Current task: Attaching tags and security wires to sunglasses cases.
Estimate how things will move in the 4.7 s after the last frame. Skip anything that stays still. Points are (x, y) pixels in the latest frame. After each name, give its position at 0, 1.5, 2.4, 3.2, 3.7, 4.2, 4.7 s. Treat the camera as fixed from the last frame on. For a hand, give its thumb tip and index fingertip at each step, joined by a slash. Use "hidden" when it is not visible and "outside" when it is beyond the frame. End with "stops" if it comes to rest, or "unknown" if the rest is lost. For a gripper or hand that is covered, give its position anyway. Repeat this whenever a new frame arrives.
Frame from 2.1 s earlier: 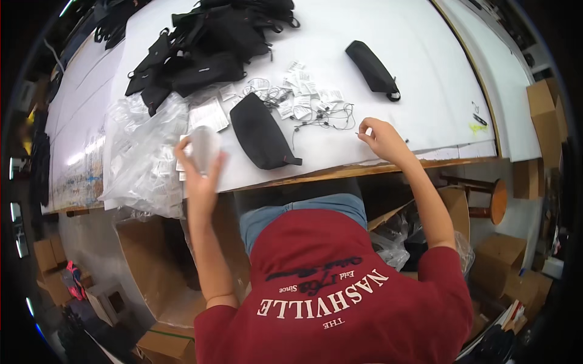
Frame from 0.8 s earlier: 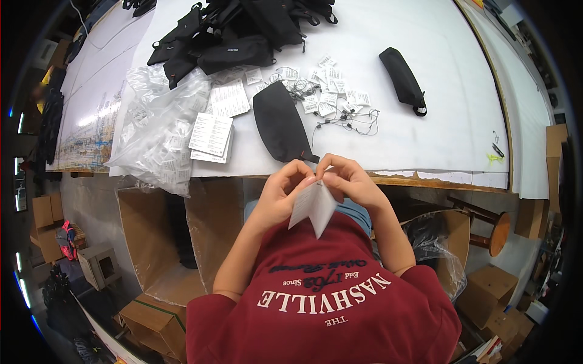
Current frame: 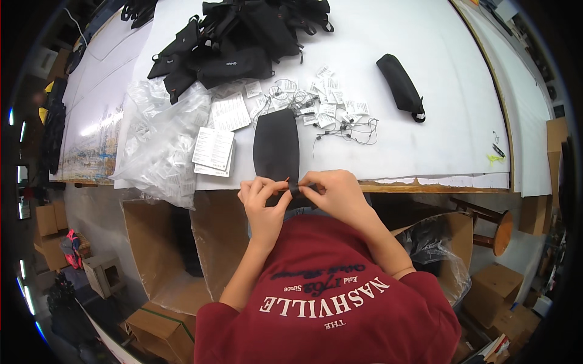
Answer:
black zippered sunglasses case: (277, 148) (279, 143) (279, 143) (279, 143) (279, 143) (291, 142) (282, 146)
folded black and white hang tag: hidden (309, 171) (319, 191) (323, 190) (329, 192) (336, 185) (354, 165)
thin black tag cord: (296, 188) (309, 181) (315, 195) (315, 178) (317, 176) (336, 171) (361, 163)
left hand: (288, 193)/(286, 190) (306, 186)/(304, 183) (310, 200)/(307, 197) (308, 178)/(306, 176) (311, 179)/(309, 178) (303, 154)/(314, 146) (271, 150)/(269, 136)
right hand: (303, 189)/(306, 185) (316, 175)/(321, 177) (316, 196)/(323, 196) (320, 171)/(321, 177) (322, 172)/(323, 175) (343, 164)/(344, 168) (381, 158)/(381, 165)

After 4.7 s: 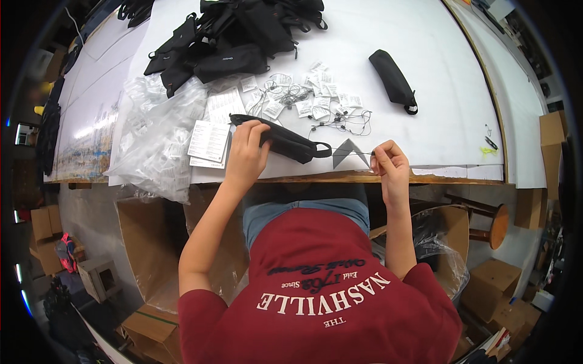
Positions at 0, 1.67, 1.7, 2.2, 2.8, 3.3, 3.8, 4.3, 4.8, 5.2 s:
black zippered sunglasses case: (278, 139) (273, 137) (274, 137) (301, 172) (310, 190) (306, 190) (306, 189) (313, 178) (298, 134) (285, 132)
folded black and white hang tag: (350, 155) (324, 161) (330, 162) (393, 127) (371, 140) (361, 142) hidden hidden hidden hidden
thin black tag cord: (357, 153) hidden hidden (370, 162) (365, 174) (367, 174) hidden hidden hidden hidden
left hand: (267, 141)/(266, 127) (268, 143)/(265, 137) (269, 144)/(265, 137) (297, 180)/(295, 173) (306, 196)/(304, 189) (298, 199)/(297, 190) (301, 200)/(299, 192) (272, 107)/(266, 105) (284, 156)/(273, 127) (291, 144)/(287, 129)
right hand: (377, 147)/(377, 154) (335, 167)/(333, 152) (341, 164)/(338, 150) (403, 119)/(395, 126) (387, 135)/(365, 138) (370, 133)/(366, 150) (320, 200)/(328, 193) (338, 202)/(350, 194) (331, 170)/(344, 164) (338, 166)/(336, 157)

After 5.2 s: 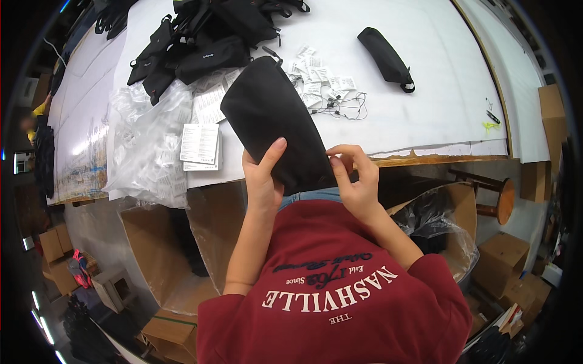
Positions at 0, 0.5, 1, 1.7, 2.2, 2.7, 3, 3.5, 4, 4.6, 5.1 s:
black zippered sunglasses case: (275, 125) (316, 156) (279, 129) (258, 124) (300, 134) (311, 141) (315, 136) (397, 54) stops
folded black and white hang tag: (200, 143) (200, 143) (200, 143) (200, 143) (200, 143) (200, 143) (200, 143) (200, 143) (199, 141) (201, 140) (211, 134)
thin black tag cord: hidden hidden hidden hidden hidden hidden hidden (309, 119) (309, 119) (300, 116) (294, 128)
left hand: (281, 139)/(276, 123) (314, 161)/(310, 145) (265, 128)/(275, 123) (239, 131)/(255, 119) (253, 141)/(228, 123) (277, 144)/(266, 138) (274, 137)/(266, 130) (194, 152)/(173, 144) (196, 148)/(179, 140) (202, 147)/(180, 139) (205, 138)/(198, 136)
right hand: (335, 156)/(332, 147) (348, 117)/(352, 114) (316, 173)/(319, 165) (335, 166)/(340, 151) (339, 148)/(336, 135) (347, 139)/(345, 128) (354, 130)/(352, 121) (402, 72)/(409, 68) (374, 132)/(371, 130) (304, 137)/(303, 129) (303, 131)/(303, 125)

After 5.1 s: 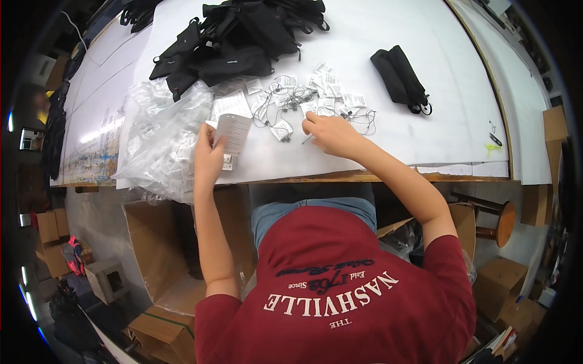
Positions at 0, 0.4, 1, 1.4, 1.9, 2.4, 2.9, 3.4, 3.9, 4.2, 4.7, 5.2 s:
black zippered sunglasses case: (234, 66) (234, 66) (234, 66) (234, 66) (234, 66) (237, 66) (292, 118) stops
folded black and white hang tag: (231, 134) (271, 141) (283, 157) (292, 168) (324, 136) (328, 98) (327, 128) (326, 161) (334, 157) (333, 161) stops
thin black tag cord: (307, 139) (293, 129) (310, 141) (306, 154) (315, 145) (322, 142) (320, 150) (325, 150) (330, 154) (327, 149) (326, 147) hidden
left hand: (223, 138)/(216, 135) (287, 145)/(262, 126) (288, 155)/(288, 149) (297, 155)/(298, 153) (281, 100)/(282, 97) (195, 74)/(194, 65) (309, 147)/(314, 139) (291, 140)/(290, 137) (321, 154)/(323, 152) (321, 155)/(321, 152) (320, 151)/(321, 150) (317, 154)/(317, 150)
right hand: (316, 142)/(317, 136) (297, 133)/(301, 134) (306, 146)/(309, 142) (307, 161)/(312, 157) (303, 122)/(308, 124) (336, 101)/(339, 105) (322, 154)/(324, 152) (338, 146)/(341, 144) (338, 147)/(338, 147) (335, 143)/(332, 146) (332, 143)/(328, 144) (329, 146)/(322, 147)

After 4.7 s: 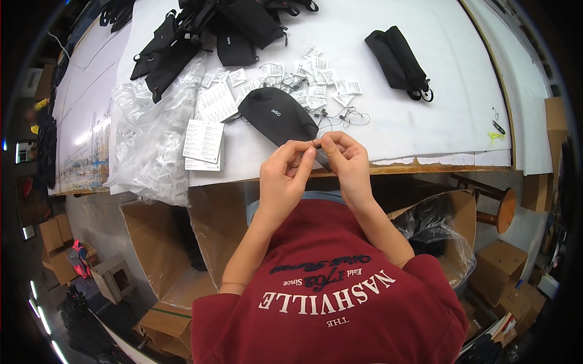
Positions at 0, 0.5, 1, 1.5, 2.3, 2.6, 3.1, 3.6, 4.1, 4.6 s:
black zippered sunglasses case: (278, 116) (278, 116) (278, 116) (294, 116) (309, 114) (309, 139) (296, 135) (294, 198) (312, 195) (311, 198)
folded black and white hang tag: (322, 159) (320, 162) (318, 166) (356, 140) hidden hidden (370, 147) (403, 156) (376, 115) (383, 108)
thin black tag cord: (317, 143) hidden hidden hidden hidden hidden (359, 129) (368, 162) (368, 153) (369, 151)
left hand: (310, 150)/(311, 148) (307, 152)/(307, 148) (275, 139)/(280, 137) (278, 147)/(273, 139) (288, 133)/(293, 124) (292, 147)/(297, 138) (280, 148)/(273, 138) (284, 202)/(275, 192) (297, 203)/(287, 191) (297, 210)/(289, 196)
right hand: (322, 140)/(318, 141) (319, 144)/(311, 146) (306, 142)/(302, 144) (307, 140)/(307, 126) (349, 128)/(348, 124) (347, 138)/(345, 130) (349, 167)/(358, 138) (400, 162)/(401, 159) (385, 115)/(373, 128) (397, 107)/(382, 112)

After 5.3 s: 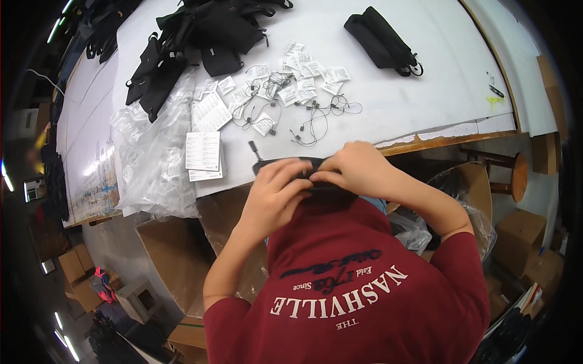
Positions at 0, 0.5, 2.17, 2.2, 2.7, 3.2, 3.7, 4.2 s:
black zippered sunglasses case: (310, 179) (315, 181) (307, 130) (307, 130) (307, 130) (307, 129) (307, 131) (309, 124)
small white silica gel packet: (264, 125) (263, 123) (250, 146) (251, 148) (250, 147) (257, 152) (251, 149) hidden
thin black tag cord: (261, 118) hidden hidden hidden (253, 151) (250, 155) (256, 157) (255, 153)
left hand: (304, 193)/(306, 184) (267, 130)/(256, 123) (244, 157)/(252, 134) (244, 158)/(252, 136) (256, 144)/(250, 138) (252, 149)/(244, 133) (257, 148)/(252, 142) (288, 136)/(252, 112)
right hand: (319, 179)/(326, 172) (341, 199)/(345, 185) (338, 140)/(341, 135) stops

